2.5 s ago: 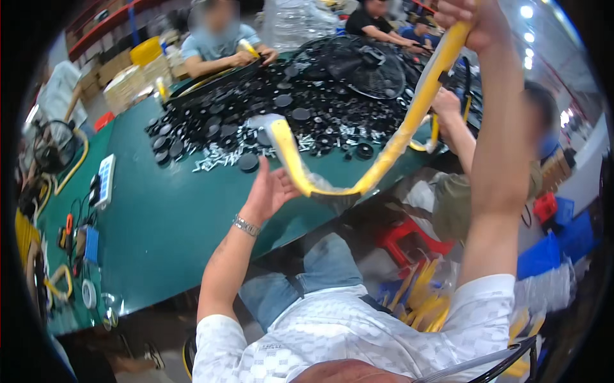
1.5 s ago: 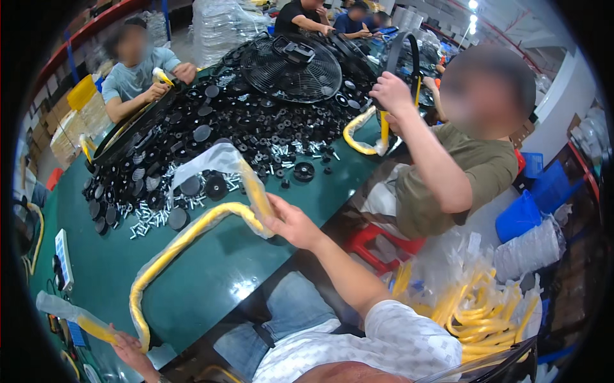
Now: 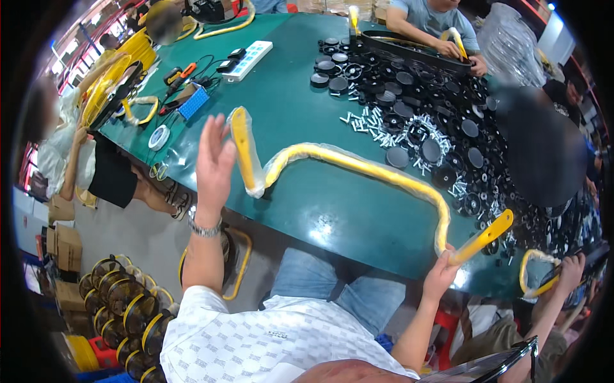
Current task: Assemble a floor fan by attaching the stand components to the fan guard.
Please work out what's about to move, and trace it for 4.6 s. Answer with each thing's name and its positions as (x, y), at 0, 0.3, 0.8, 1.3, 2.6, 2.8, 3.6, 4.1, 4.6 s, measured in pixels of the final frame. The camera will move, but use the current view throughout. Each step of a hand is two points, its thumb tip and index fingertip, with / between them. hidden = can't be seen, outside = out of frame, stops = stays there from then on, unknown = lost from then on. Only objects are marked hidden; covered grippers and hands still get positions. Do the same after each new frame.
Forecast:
yellow tubular fan stand: (360, 166) (377, 173) (368, 179) (370, 178) (373, 162) (382, 172) stops
black fan guard with motor: (553, 163) (553, 163) (553, 163) (559, 158) (564, 144) (517, 145) (370, 199) (364, 196) (382, 201)
left hand: (232, 146)/(216, 123) (243, 153)/(242, 143) (251, 180)/(246, 173) (256, 179)/(243, 170) (256, 173)/(249, 162) (246, 205)/(248, 172) (267, 238)/(296, 229) (233, 211)/(239, 196) (261, 186)/(271, 177)
right hand: (447, 253)/(451, 245) (482, 266)/(487, 251) (519, 167)/(535, 159) (540, 149)/(561, 139) unknown

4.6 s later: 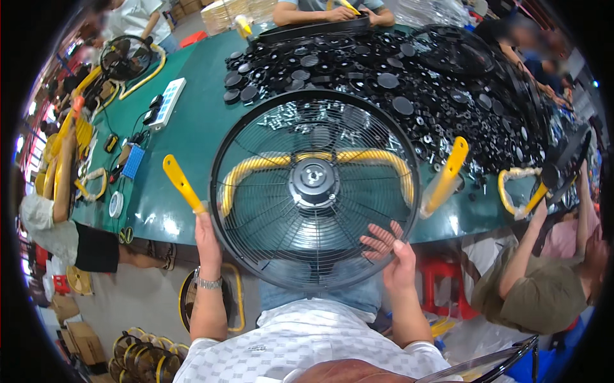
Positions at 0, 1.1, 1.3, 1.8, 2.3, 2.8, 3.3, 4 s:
silver bolt: hidden hidden hidden hidden hidden (192, 234) (238, 233) (297, 229)
left hand: (202, 216)/(210, 204) (256, 123)/(256, 116) (261, 129)/(261, 125) (248, 142)/(244, 140) (234, 148)/(232, 146) (193, 230)/(187, 220) (306, 220)/(307, 211) (253, 171)/(272, 171)
right hand: (396, 243)/(390, 222) (434, 134)/(438, 121) (432, 129)/(431, 118) (509, 157)/(514, 147) (485, 196)/(495, 175) (362, 212)/(349, 202) (348, 213)/(334, 201) (271, 185)/(263, 163)

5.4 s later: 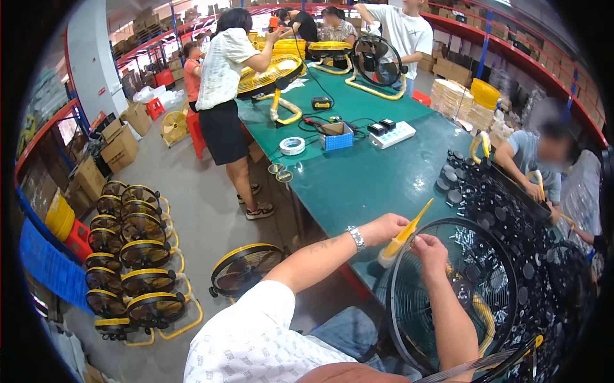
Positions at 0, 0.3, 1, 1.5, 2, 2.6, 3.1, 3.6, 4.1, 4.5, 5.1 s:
small black spacer: hidden hidden hidden hidden hidden hidden hidden (495, 378) (499, 352) (499, 337) (503, 335)
silver bolt: (439, 316) (439, 316) (439, 316) (439, 316) (439, 316) (439, 316) (458, 322) (473, 327) hidden hidden hidden
left hand: (414, 230)/(414, 233) (415, 230)/(416, 232) (405, 223)/(403, 229) (408, 220)/(410, 224) (408, 226)/(410, 229) (400, 208)/(401, 213) (437, 308)/(440, 303) (472, 323)/(470, 320) (497, 337)/(496, 333) (499, 336)/(507, 334) (498, 334)/(501, 334)
right hand: (418, 237)/(418, 236) (417, 238)/(421, 235) (418, 237)/(420, 227) (417, 236)/(420, 229) (418, 235)/(420, 229) (461, 269)/(465, 261) (439, 323)/(439, 315) outside/(500, 378) (506, 359)/(508, 352) (500, 340)/(498, 338) (507, 343)/(506, 339)

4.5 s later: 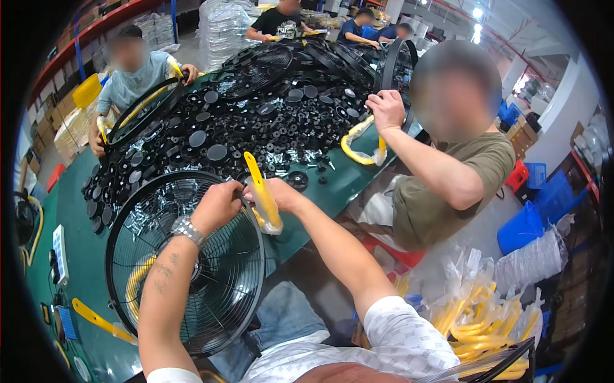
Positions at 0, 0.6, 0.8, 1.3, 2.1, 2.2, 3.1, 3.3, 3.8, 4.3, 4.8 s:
black fan guard with motor: (190, 260) (188, 263) (188, 264) (188, 264) (184, 262) (184, 260) (138, 235) (142, 250) (151, 252) (156, 247) (149, 245)
left hand: (239, 202)/(242, 189) (238, 201)/(240, 196) (239, 199)/(240, 189) (236, 199)/(240, 176) (111, 276)/(105, 279) (113, 286)/(108, 288) (76, 283)/(70, 282) (83, 291)/(77, 290) (86, 294)/(79, 291) (76, 263)/(60, 238) (222, 156)/(235, 135)
right hand: (248, 197)/(248, 197) (259, 184)/(256, 182) (257, 185)/(249, 183) (246, 187)/(247, 193) (274, 260)/(260, 248) (270, 262)/(256, 249) (272, 208)/(235, 195) (287, 219)/(248, 203) (287, 228)/(251, 213) (267, 254)/(239, 222) (248, 276)/(239, 231)

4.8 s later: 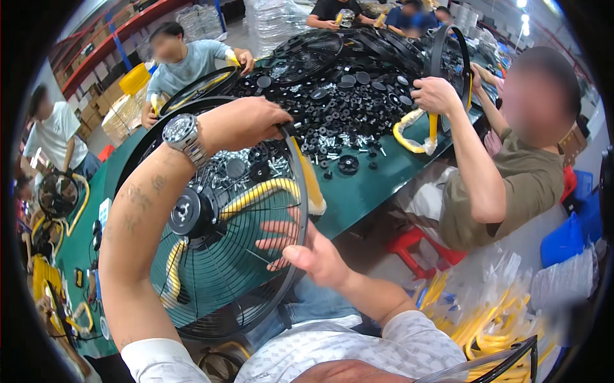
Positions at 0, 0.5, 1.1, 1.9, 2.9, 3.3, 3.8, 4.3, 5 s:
yellow tubular fan stand: (230, 207) (230, 207) (230, 207) (231, 203) (239, 206) (250, 203) (293, 198) stops
black fan guard with motor: (197, 214) (202, 214) (203, 214) (206, 222) stops
left hand: (272, 136)/(284, 117) (273, 134)/(276, 122) (271, 136)/(278, 124) (274, 154)/(281, 140) (274, 150)/(288, 130) (272, 150)/(281, 134) (259, 155)/(267, 122) (167, 234)/(157, 194) (239, 67)/(269, 69)
right hand: (287, 249)/(284, 207) (310, 143)/(310, 118) (297, 139)/(293, 123) (294, 155)/(295, 150) (298, 163)/(298, 132) (292, 147)/(287, 130) (328, 146)/(323, 131) (300, 170)/(294, 156) (263, 139)/(260, 79)

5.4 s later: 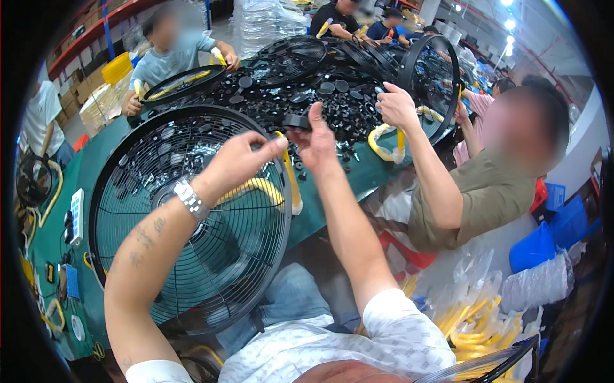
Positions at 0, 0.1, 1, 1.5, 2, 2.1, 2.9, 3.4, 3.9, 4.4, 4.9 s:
black fan guard with motor: (189, 216) (185, 212) (184, 213) (183, 211) (183, 212) (182, 213) (183, 213) (183, 214) (174, 229) (193, 209) (198, 214)
round black locking knob: (297, 122) (286, 130) (287, 135) (285, 131) (287, 134) (288, 134) (293, 134) (289, 135) hidden hidden hidden
left hand: (280, 142)/(264, 149) (288, 158)/(268, 155) (288, 162)/(265, 146) (287, 162)/(264, 148) (285, 161)/(264, 149) (285, 161)/(265, 150) (290, 163)/(265, 157) (290, 162)/(267, 155) (139, 138)/(138, 141) (75, 249)/(84, 238) (76, 264)/(74, 243)
right hand: (314, 105)/(302, 113) (309, 112)/(289, 122) (300, 132)/(290, 110) (292, 129)/(281, 116) (290, 111)/(282, 120) (293, 117)/(285, 114) (312, 115)/(302, 116) (292, 123)/(285, 126) (179, 94)/(182, 76) (105, 250)/(99, 236) (103, 250)/(96, 238)

